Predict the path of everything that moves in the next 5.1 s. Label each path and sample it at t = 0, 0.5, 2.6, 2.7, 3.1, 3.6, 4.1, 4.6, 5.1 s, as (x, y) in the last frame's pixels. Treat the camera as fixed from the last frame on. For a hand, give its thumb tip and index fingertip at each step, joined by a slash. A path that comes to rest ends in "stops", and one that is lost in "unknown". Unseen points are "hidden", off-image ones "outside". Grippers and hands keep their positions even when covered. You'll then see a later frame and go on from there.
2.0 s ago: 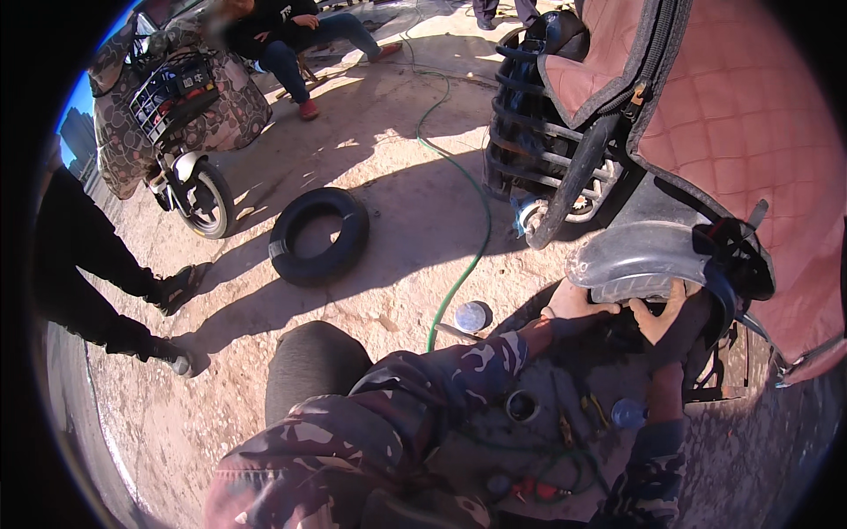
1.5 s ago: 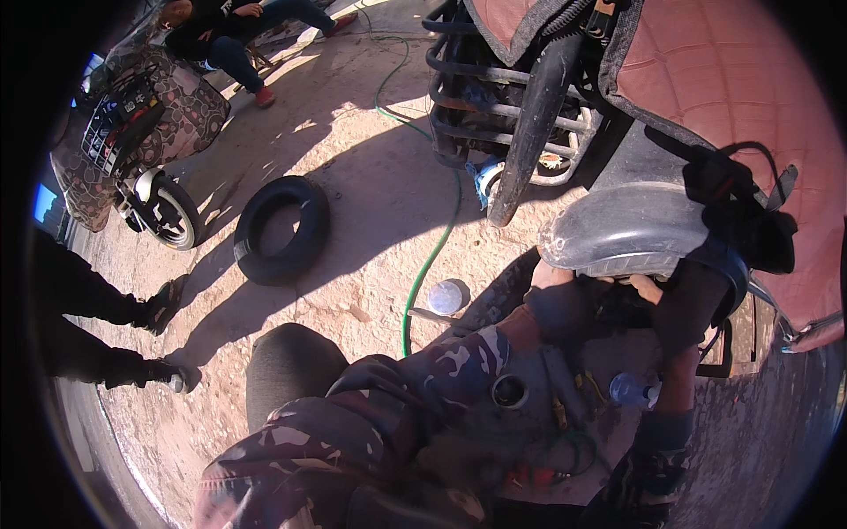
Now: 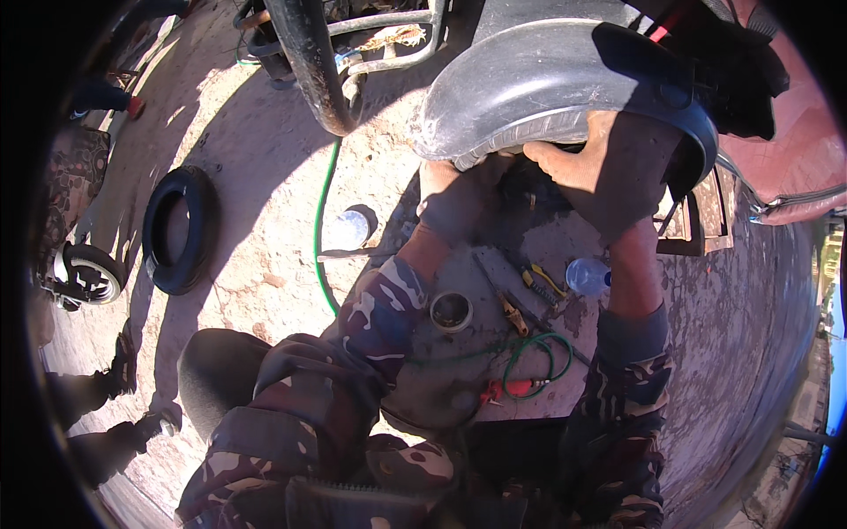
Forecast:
long screwdriver with orange and black handle: (504, 303) (504, 303) (437, 212) (437, 207) (466, 219) (445, 157) (495, 207) (447, 187) (441, 167)
worn scooter tire on black rim: (545, 152) (555, 170) (558, 144) stops
left hand: (510, 174)/(503, 148) (489, 174)/(470, 120) (409, 258)/(424, 226) (406, 254)/(418, 222) (453, 270)/(451, 230) (381, 180)/(412, 152) (481, 248)/(473, 212) (421, 223)/(431, 196) (424, 177)/(421, 182)
right hand: (535, 143)/(570, 105) (544, 154)/(576, 131) (595, 156)/(575, 148) (586, 149)/(574, 143) (537, 141)/(547, 150) (537, 157)/(560, 141) (570, 146)/(565, 123) (533, 147)/(534, 141) (532, 151)/(537, 153)

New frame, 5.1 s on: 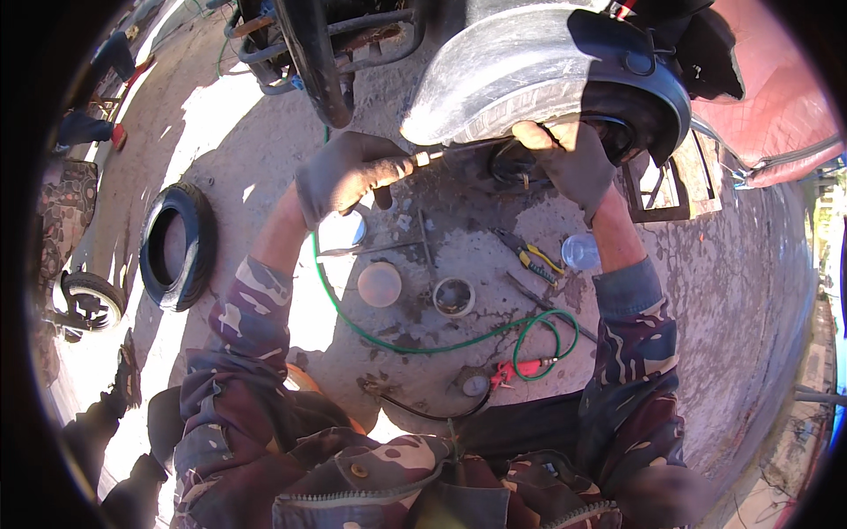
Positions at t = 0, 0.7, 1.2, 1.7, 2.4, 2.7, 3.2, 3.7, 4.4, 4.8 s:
long screwdriver with orange and black handle: (431, 156) (459, 178) (436, 180) (478, 209) (455, 222) (434, 200) (448, 192) (429, 150) (462, 195) (441, 176)
left hand: (418, 163)/(415, 171) (453, 190)/(450, 201) (433, 188)/(434, 202) (478, 228)/(479, 236) (449, 239)/(445, 247) (435, 218)/(428, 226) (444, 209)/(438, 220) (402, 156)/(396, 171) (463, 208)/(458, 226) (449, 188)/(442, 210)
right hand: (517, 130)/(522, 134) (509, 130)/(521, 130) (493, 143)/(515, 137) (484, 143)/(507, 139) (526, 118)/(529, 124) (527, 118)/(529, 119) (524, 119)/(530, 125) (525, 118)/(524, 122) (514, 121)/(514, 120) (503, 133)/(512, 125)

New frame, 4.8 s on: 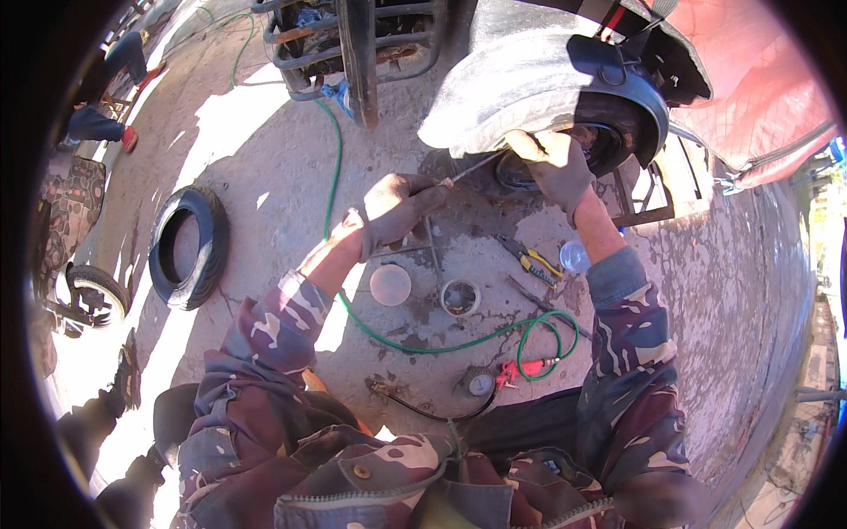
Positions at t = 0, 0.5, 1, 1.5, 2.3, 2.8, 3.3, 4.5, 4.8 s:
long screwdriver with orange and black handle: (451, 180) (456, 193) (452, 194) (446, 174) (445, 186) (456, 200) (456, 194) (480, 212) (455, 193)
left hand: (459, 189)/(452, 211) (455, 199)/(456, 216) (452, 203)/(440, 230) (432, 183)/(422, 200) (446, 188)/(434, 215) (451, 211)/(451, 234) (450, 213)/(445, 223) (483, 222)/(488, 234) (448, 203)/(447, 219)
right hand: (506, 141)/(512, 136) (501, 142)/(513, 138) (521, 120)/(519, 143) (505, 132)/(514, 147) (488, 140)/(520, 153) (525, 120)/(521, 131) (513, 135)/(519, 140) (496, 142)/(517, 144) (523, 125)/(516, 132)

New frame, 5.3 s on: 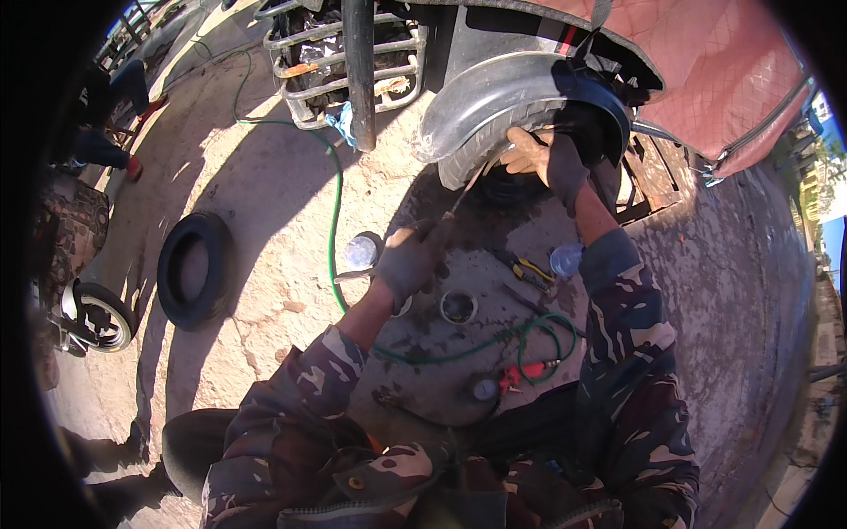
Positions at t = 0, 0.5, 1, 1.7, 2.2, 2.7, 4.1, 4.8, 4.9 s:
long screwdriver with orange and black handle: (451, 213) (439, 183) (446, 200) (437, 216) (446, 196) (466, 217) (454, 215) (449, 197) (450, 194)
left hand: (451, 218)/(449, 243) (432, 193)/(414, 205) (439, 203)/(441, 221) (437, 224)/(433, 244) (442, 204)/(438, 222) (464, 226)/(469, 241) (454, 225)/(452, 246) (443, 202)/(440, 224) (450, 201)/(447, 223)
right hand: (509, 131)/(505, 140) (505, 134)/(501, 135) (497, 145)/(495, 137) (481, 161)/(491, 154) (514, 132)/(505, 143) (490, 148)/(497, 156) (497, 144)/(503, 148) (498, 140)/(500, 141) (499, 138)/(500, 137)

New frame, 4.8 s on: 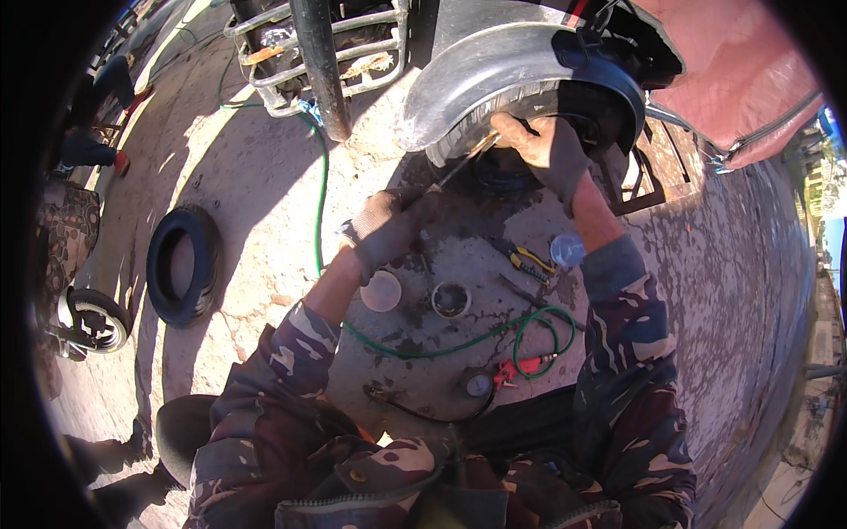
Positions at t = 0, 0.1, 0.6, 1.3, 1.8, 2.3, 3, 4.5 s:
long screwdriver with orange and black handle: (438, 186) (439, 182) (455, 204) (430, 195) (433, 184) (468, 204) (433, 196) (434, 190)
left hand: (431, 192)/(429, 215) (439, 192)/(437, 215) (456, 214)/(459, 231) (428, 208)/(431, 216) (429, 200)/(428, 207) (470, 216)/(478, 229) (423, 212)/(417, 205) (429, 200)/(432, 208)
right hand: (494, 122)/(497, 123) (495, 120)/(497, 118) (481, 131)/(496, 136) (534, 105)/(526, 119) (508, 115)/(497, 128) (496, 142)/(485, 127) (492, 132)/(513, 145) (528, 120)/(536, 114)

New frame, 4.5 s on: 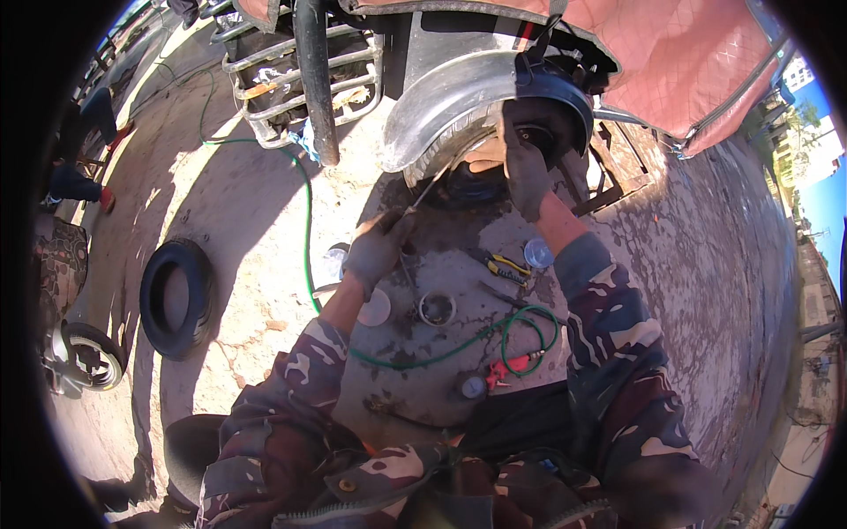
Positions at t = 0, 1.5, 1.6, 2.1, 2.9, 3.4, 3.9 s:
long screwdriver with orange and black handle: (413, 208) (412, 215) (413, 216) (421, 203) (406, 196) (425, 178) (415, 181)
left hand: (409, 217)/(412, 224) (409, 227)/(406, 225) (408, 228)/(405, 222) (417, 216)/(411, 211) (408, 204)/(399, 212) (434, 180)/(438, 180) (438, 190)/(429, 194)
right hand: (490, 137)/(497, 130) (491, 144)/(477, 135) (488, 145)/(473, 132) (511, 137)/(494, 115) (486, 138)/(484, 132) (466, 165)/(468, 156) (455, 179)/(459, 169)

